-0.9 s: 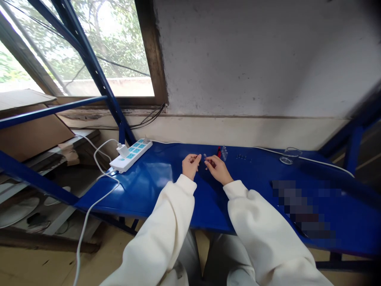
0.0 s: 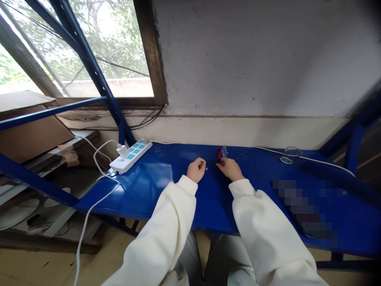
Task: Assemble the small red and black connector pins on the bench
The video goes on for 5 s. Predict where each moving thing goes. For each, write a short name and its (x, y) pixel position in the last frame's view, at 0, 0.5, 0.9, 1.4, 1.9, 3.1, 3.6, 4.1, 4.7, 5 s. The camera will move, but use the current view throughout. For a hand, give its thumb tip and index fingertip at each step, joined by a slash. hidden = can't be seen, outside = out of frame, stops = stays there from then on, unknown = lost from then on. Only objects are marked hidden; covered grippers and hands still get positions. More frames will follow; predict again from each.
clear connector pin insert: (222, 160) (222, 159) (223, 163) hidden hidden (211, 161) (213, 161) (211, 162) (210, 162) hidden
left hand: (205, 163)/(206, 165) (206, 164)/(208, 166) (206, 164)/(208, 166) (215, 169)/(216, 160) (219, 162)/(221, 158) (204, 158)/(202, 159) (205, 159)/(204, 159) (208, 162)/(207, 160) stops
right hand: (217, 164)/(220, 165) (219, 162)/(221, 164) (223, 164)/(224, 164) (223, 163)/(227, 164) (225, 164)/(227, 163) (212, 167)/(214, 167) (216, 165)/(217, 164) (215, 163)/(215, 164) (212, 165)/(213, 166) (210, 165)/(212, 167)

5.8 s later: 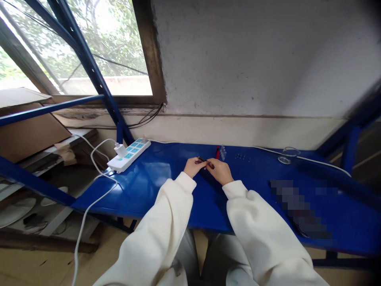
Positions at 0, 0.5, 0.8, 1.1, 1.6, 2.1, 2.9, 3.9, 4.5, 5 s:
black connector sleeve: (202, 160) (179, 156) stops
red connector sleeve: (217, 154) (217, 154) (217, 154) (217, 154) (217, 154) (218, 151) (209, 157) (208, 156) (212, 161) (212, 163)
clear connector pin insert: hidden hidden hidden hidden hidden hidden (224, 157) (214, 160) hidden hidden
left hand: (207, 162)/(205, 163) (180, 161)/(178, 161) (180, 161)/(179, 161) (182, 163)/(178, 163) (213, 165)/(216, 151) (217, 158)/(219, 157) (207, 159)/(206, 157) (207, 159)/(207, 153) (209, 161)/(210, 160) (209, 162)/(210, 162)
right hand: (208, 164)/(207, 162) (208, 164)/(206, 162) (212, 161)/(211, 162) (222, 163)/(223, 165) (224, 161)/(226, 160) (223, 161)/(225, 160) (223, 159)/(224, 159) (215, 163)/(215, 165) (215, 162)/(214, 162) (213, 165)/(214, 167)

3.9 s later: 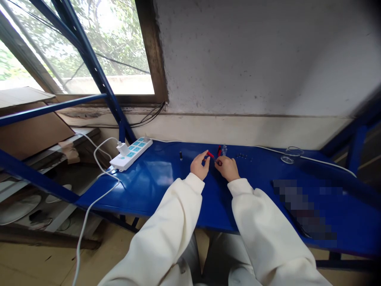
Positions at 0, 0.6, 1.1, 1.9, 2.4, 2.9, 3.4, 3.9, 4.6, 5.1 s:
red connector sleeve: (210, 155) (214, 160) (214, 162) (193, 148) (185, 155) stops
left hand: (209, 159)/(209, 152) (211, 160)/(212, 159) (211, 162)/(212, 161) (194, 149)/(193, 148) (185, 153)/(184, 152) (185, 153)/(185, 152) (184, 153)/(184, 153) (184, 154)/(184, 153) (194, 149)/(195, 148) (217, 159)/(221, 147)
right hand: (217, 162)/(217, 164) (217, 161)/(216, 161) (215, 164)/(216, 166) (213, 161)/(211, 159) (213, 161)/(210, 160) (213, 161)/(210, 160) (213, 161)/(210, 160) (213, 161)/(210, 160) (217, 160)/(215, 158) (224, 162)/(224, 157)

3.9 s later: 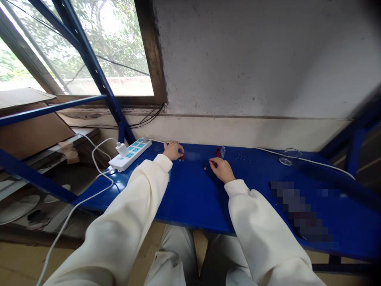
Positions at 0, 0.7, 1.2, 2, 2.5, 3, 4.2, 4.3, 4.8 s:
red connector sleeve: (217, 153) (217, 153) (217, 153) (216, 157) (210, 160) (206, 158) (207, 156) (207, 156) (209, 157)
left hand: (182, 155)/(183, 154) (192, 150)/(193, 149) (215, 160)/(219, 148) (214, 157)/(215, 157) (207, 161)/(206, 162) (203, 159)/(202, 159) (204, 161)/(204, 155) (205, 161)/(205, 154) (205, 160)/(208, 155)
right hand: (212, 162)/(209, 161) (215, 162)/(214, 159) (222, 163)/(223, 159) (219, 161)/(220, 158) (218, 161)/(220, 156) (217, 158)/(215, 156) (213, 159)/(212, 156) (212, 160)/(211, 156) (210, 163)/(207, 157)

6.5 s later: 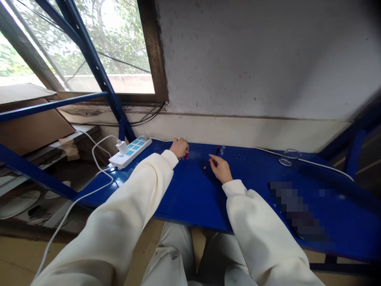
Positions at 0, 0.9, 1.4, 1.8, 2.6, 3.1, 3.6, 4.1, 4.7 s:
black connector sleeve: (217, 151) (217, 151) (217, 151) (217, 151) hidden hidden (206, 161) (204, 162) (200, 160)
left hand: (188, 152)/(187, 153) (186, 153)/(189, 154) (185, 153)/(188, 154) (186, 153)/(189, 153) (216, 158)/(218, 144) (216, 153)/(217, 153) (209, 160)/(208, 160) (208, 160)/(207, 160) (205, 158)/(204, 158)
right hand: (211, 160)/(208, 155) (211, 161)/(208, 156) (211, 161)/(208, 157) (212, 160)/(209, 156) (219, 163)/(221, 156) (221, 163)/(221, 157) (217, 159)/(219, 155) (216, 157)/(219, 153) (224, 152)/(223, 149)

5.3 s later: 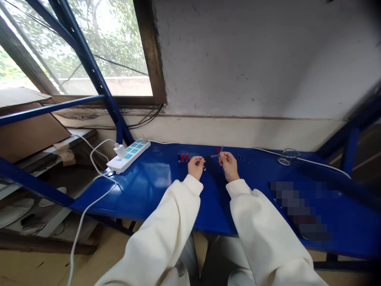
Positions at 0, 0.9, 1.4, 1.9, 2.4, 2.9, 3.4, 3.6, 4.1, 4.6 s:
black connector sleeve: (199, 161) (205, 156) (193, 155) stops
red connector sleeve: (218, 149) (218, 149) (218, 149) (218, 149) (218, 149) (218, 149) (218, 149) (218, 149) (215, 150) (210, 161)
left hand: (205, 159)/(203, 159) (210, 155)/(211, 154) (190, 154)/(194, 155) (189, 155)/(193, 155) (190, 155)/(194, 155) (198, 150)/(201, 148) (210, 163)/(213, 162) (209, 163)/(212, 163) (210, 163)/(209, 157) (208, 164)/(210, 159)
right hand: (221, 153)/(221, 155) (216, 157)/(213, 157) (215, 158)/(211, 156) (214, 158)/(210, 157) (215, 158)/(210, 157) (215, 158)/(212, 158) (224, 156)/(226, 152) (219, 155)/(224, 152) (214, 152)/(215, 152) (212, 163)/(211, 163)

